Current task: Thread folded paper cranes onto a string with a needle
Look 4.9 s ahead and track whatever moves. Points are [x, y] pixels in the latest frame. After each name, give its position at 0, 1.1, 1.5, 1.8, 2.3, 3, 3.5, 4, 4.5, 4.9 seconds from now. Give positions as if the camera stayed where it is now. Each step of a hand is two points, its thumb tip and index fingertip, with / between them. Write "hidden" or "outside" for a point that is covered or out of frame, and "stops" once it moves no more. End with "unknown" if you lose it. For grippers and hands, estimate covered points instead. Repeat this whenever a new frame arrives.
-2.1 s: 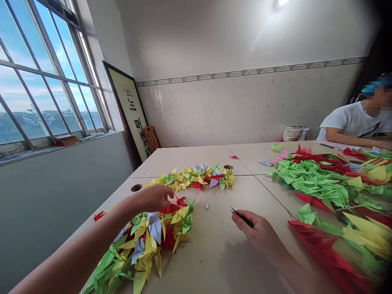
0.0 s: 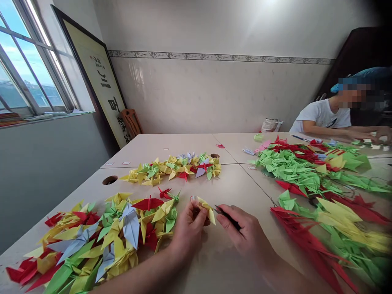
black thread snips: [229, 218] [228, 212] [227, 213] [227, 213] [228, 213] [228, 210] [224, 222] [222, 221] [218, 219] [217, 218]
yellow paper crane: [207, 210] [213, 223] [215, 227] [217, 226] [193, 213] [184, 221] stops
yellow paper crane: hidden hidden hidden hidden hidden [188, 157] [199, 205] [208, 214] stops
left hand: [209, 208]/[204, 211] [218, 223]/[215, 222] [211, 239]/[219, 237] [211, 242]/[221, 240] [192, 215]/[192, 219] [190, 158]/[191, 159] [207, 207]/[199, 206] [215, 216]/[210, 216] stops

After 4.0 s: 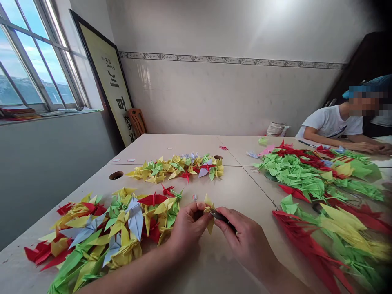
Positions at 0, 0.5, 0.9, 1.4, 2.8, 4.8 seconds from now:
yellow paper crane: [209, 212] [210, 213] [209, 213] [209, 213] [202, 203] [180, 215]
left hand: [217, 213]/[212, 213] [216, 215]/[212, 214] [217, 215]/[212, 215] [217, 214]/[211, 215] [204, 201]/[203, 203] [163, 177]/[161, 177]

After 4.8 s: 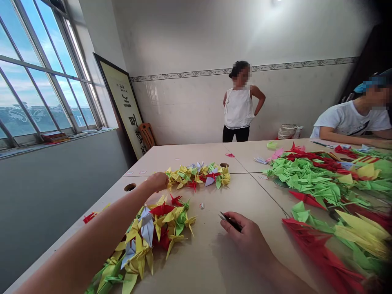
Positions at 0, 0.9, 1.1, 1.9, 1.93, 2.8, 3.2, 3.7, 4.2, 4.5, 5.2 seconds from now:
yellow paper crane: hidden [210, 206] [213, 208] [210, 209] [210, 209] [199, 194] [190, 223] stops
green paper crane: hidden hidden hidden hidden hidden hidden hidden [164, 184] [205, 216] [209, 218] [210, 219]
left hand: [171, 187]/[169, 187] [211, 208]/[202, 209] [214, 210]/[206, 211] [208, 214]/[208, 215] [207, 215]/[209, 216] [195, 203]/[201, 197] [155, 189]/[161, 186] [168, 183]/[167, 184] [205, 214]/[199, 215] [206, 215]/[202, 215] [207, 217]/[202, 217]
right hand: [224, 220]/[220, 217] [221, 225]/[217, 224] [220, 224]/[216, 224] [229, 221]/[223, 212] [229, 222]/[222, 213] [226, 221]/[224, 214] [224, 222]/[223, 216] [226, 218]/[225, 214] [223, 225]/[219, 219] [223, 229]/[215, 224] [223, 227]/[214, 225]

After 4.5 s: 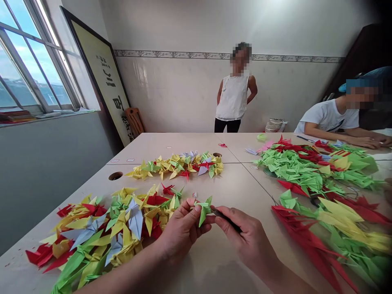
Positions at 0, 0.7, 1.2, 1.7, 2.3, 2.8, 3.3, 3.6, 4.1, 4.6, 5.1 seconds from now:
black thread snips: [226, 219] [226, 219] [228, 218] [229, 221] [229, 223] [232, 215] [234, 209] [233, 208] [226, 214] [222, 210] [232, 214]
green paper crane: [205, 209] [206, 210] [203, 211] [209, 216] [206, 222] hidden hidden hidden hidden hidden hidden
green paper crane: hidden hidden hidden hidden hidden hidden hidden [155, 153] [208, 197] [211, 202] [214, 210]
left hand: [202, 206]/[197, 206] [203, 208]/[197, 208] [203, 206]/[196, 209] [212, 216]/[205, 215] [211, 218]/[205, 221] [157, 190]/[153, 192] unknown
right hand: [220, 220]/[212, 215] [220, 218]/[210, 215] [219, 218]/[213, 211] [218, 219]/[214, 219] [217, 224]/[213, 219] [220, 213]/[216, 212] [224, 207]/[222, 212] [224, 206]/[220, 209] [224, 215]/[217, 201] stops

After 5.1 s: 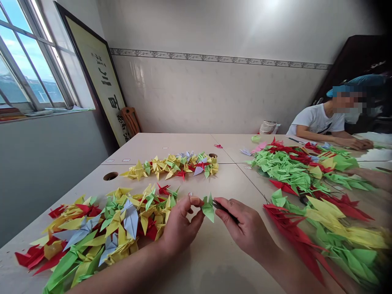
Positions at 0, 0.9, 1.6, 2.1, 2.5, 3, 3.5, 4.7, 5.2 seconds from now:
black thread snips: [225, 212] [229, 205] [229, 203] [237, 204] [231, 203] [219, 201] [221, 199] [214, 201] [215, 221]
green paper crane: [208, 208] [185, 185] hidden hidden hidden hidden hidden hidden hidden
yellow paper crane: hidden hidden [140, 172] [162, 165] [184, 174] [186, 174] [187, 180] [193, 184] [180, 176]
left hand: [201, 211]/[204, 206] [178, 189]/[187, 182] [138, 171]/[142, 168] [161, 157]/[162, 158] [181, 179]/[179, 177] [183, 181]/[178, 172] [186, 182]/[182, 177] [193, 196]/[188, 184] [178, 184]/[175, 164]
right hand: [220, 211]/[212, 201] [221, 204]/[217, 196] [221, 202]/[217, 197] [222, 200]/[222, 206] unknown

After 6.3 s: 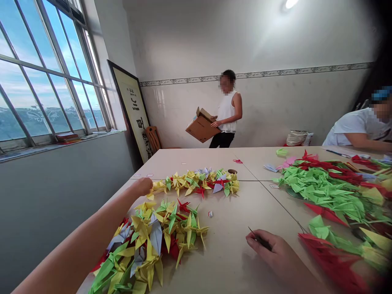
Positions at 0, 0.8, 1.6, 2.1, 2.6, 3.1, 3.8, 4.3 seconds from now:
black thread snips: [260, 239] [260, 248] [261, 250] [264, 254] [255, 257] [257, 257] [257, 255] [257, 254]
yellow paper crane: [151, 193] [228, 226] [237, 251] [232, 242] [234, 245] [178, 208] hidden hidden
left hand: [157, 189]/[153, 189] [229, 225]/[219, 225] [233, 241]/[235, 241] [233, 239]/[230, 232] [234, 245]/[232, 231] [174, 206]/[185, 195] [209, 187]/[206, 187] [210, 189]/[208, 188]
right hand: [249, 237]/[250, 247] [250, 244]/[239, 237] [247, 246]/[242, 241] [250, 250]/[243, 244] [246, 253]/[239, 252] [244, 256]/[238, 248] [245, 255]/[240, 258] [246, 253]/[243, 258]

